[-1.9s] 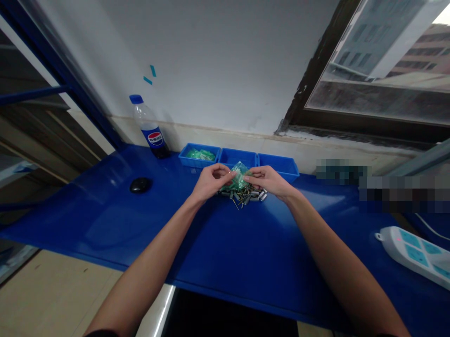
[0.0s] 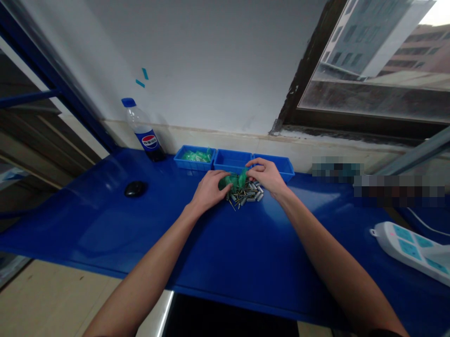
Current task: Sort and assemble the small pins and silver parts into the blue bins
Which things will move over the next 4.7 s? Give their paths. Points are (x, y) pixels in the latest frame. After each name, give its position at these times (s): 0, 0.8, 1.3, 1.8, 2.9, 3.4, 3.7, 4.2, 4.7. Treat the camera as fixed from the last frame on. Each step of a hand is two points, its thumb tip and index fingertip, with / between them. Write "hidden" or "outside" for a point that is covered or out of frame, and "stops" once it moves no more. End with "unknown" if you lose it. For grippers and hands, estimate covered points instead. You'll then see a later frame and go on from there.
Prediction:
small green plastic packet: (238, 179) (234, 168) (226, 168) (233, 170) hidden hidden hidden hidden hidden
small green plastic packet: hidden hidden hidden hidden (231, 178) (231, 172) (205, 155) hidden hidden
left hand: (234, 187)/(234, 177) (230, 172)/(225, 183) (225, 171)/(220, 182) (230, 177)/(224, 188) (215, 163)/(218, 165) (231, 176)/(227, 185) (207, 158)/(208, 165) (216, 174)/(218, 171) (227, 178)/(227, 178)
right hand: (245, 174)/(246, 168) (246, 167)/(247, 157) (240, 177)/(240, 171) (239, 174)/(240, 167) (239, 176)/(234, 172) (238, 170)/(238, 169) (240, 166)/(240, 172) (234, 186)/(233, 178) (232, 181)/(233, 174)

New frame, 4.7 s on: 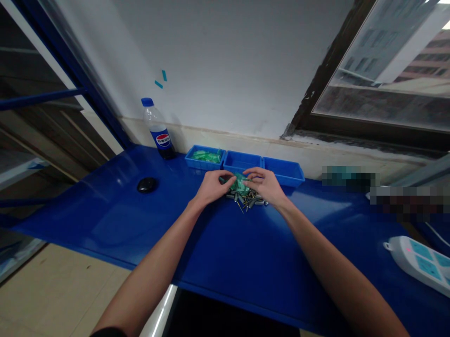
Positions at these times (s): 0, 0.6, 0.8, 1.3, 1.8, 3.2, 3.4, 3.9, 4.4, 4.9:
small green plastic packet: (239, 183) (238, 177) (220, 155) (211, 156) hidden hidden hidden hidden hidden hidden
small green plastic packet: hidden hidden hidden hidden hidden (231, 170) (233, 172) (212, 159) (208, 154) hidden
left hand: (236, 179)/(237, 179) (237, 178)/(231, 188) (220, 159)/(219, 171) (212, 156)/(216, 163) (208, 165)/(210, 163) (225, 171)/(228, 167) (229, 171)/(229, 166) (207, 161)/(205, 161) (212, 172)/(216, 173) (235, 187)/(234, 173)
right hand: (242, 183)/(243, 175) (250, 171)/(251, 166) (251, 171)/(252, 169) (245, 180)/(245, 177) (227, 168)/(220, 161) (233, 175)/(232, 167) (231, 176)/(231, 175) (218, 154)/(220, 153) (216, 158)/(213, 159) (243, 171)/(239, 171)

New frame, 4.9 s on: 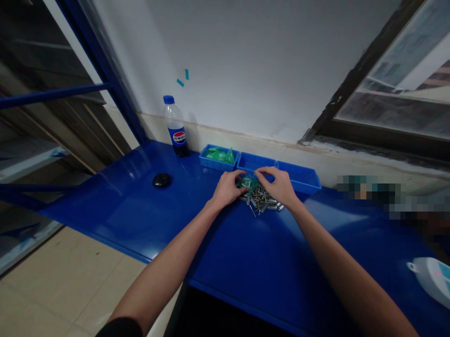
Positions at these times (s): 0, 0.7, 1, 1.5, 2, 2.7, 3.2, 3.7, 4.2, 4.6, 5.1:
small green plastic packet: (248, 183) (256, 178) (246, 165) (217, 154) hidden hidden hidden hidden hidden hidden hidden
small silver cylinder: hidden hidden hidden hidden hidden (264, 191) (263, 185) (252, 164) stops
left hand: (248, 189)/(247, 175) (252, 179)/(250, 170) (233, 170)/(235, 167) (224, 177)/(228, 177) (238, 186)/(238, 181) (265, 192)/(263, 183) (263, 185)/(261, 183) (245, 187)/(251, 183) (236, 190)/(243, 185) (244, 187)/(245, 182) (257, 180)/(258, 177)
right hand: (258, 173)/(253, 173) (259, 183)/(260, 177) (249, 168)/(249, 164) (226, 158)/(219, 155) (263, 176)/(257, 175) (269, 194)/(266, 189) (283, 187)/(279, 186) (282, 188)/(276, 187) (283, 187)/(276, 187) (283, 187)/(276, 188) (279, 188)/(275, 186)

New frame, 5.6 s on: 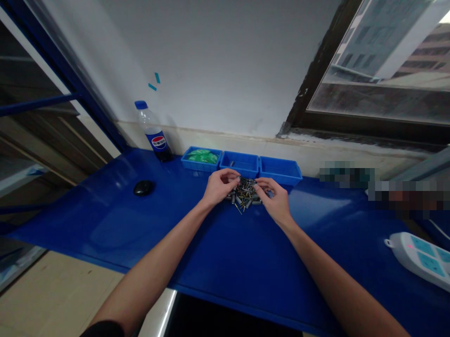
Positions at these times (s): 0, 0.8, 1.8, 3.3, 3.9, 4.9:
small silver cylinder: (238, 180) hidden (235, 163) (235, 163) hidden hidden
small silver cylinder: hidden hidden hidden (238, 177) (243, 175) (246, 186)
left hand: (242, 181)/(241, 176) (239, 185)/(246, 181) (221, 186)/(226, 183) (240, 178)/(240, 174) (244, 177)/(243, 174) (248, 192)/(246, 182)

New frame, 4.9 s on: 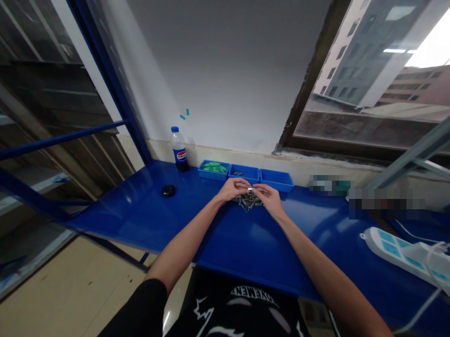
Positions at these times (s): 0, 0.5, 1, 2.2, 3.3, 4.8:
small silver cylinder: (250, 189) (250, 188) (251, 174) hidden hidden hidden
left hand: (252, 193)/(250, 187) (247, 191)/(248, 187) (228, 201)/(230, 197) (239, 183)/(240, 183) (236, 192)/(238, 187) (247, 185)/(247, 181)
right hand: (253, 191)/(253, 187) (253, 190)/(253, 187) (255, 175)/(254, 171) (247, 179)/(247, 173) (251, 184)/(248, 183) (250, 184)/(249, 182)

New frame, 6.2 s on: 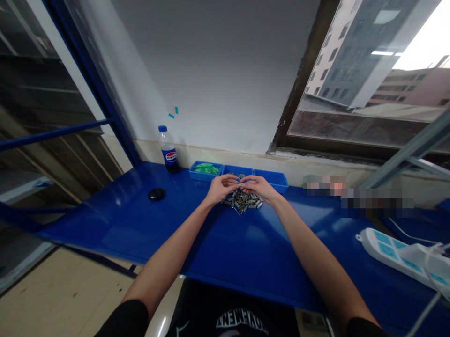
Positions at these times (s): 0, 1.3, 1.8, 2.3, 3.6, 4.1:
left hand: (241, 186)/(239, 180) (235, 178)/(234, 174) (241, 184)/(238, 180) (232, 191)/(238, 189) (241, 188)/(239, 184) (233, 190)/(239, 188)
right hand: (241, 185)/(240, 182) (245, 183)/(242, 181) (240, 186)/(239, 183) (248, 176)/(247, 172) (244, 187)/(242, 184) (262, 168)/(260, 171)

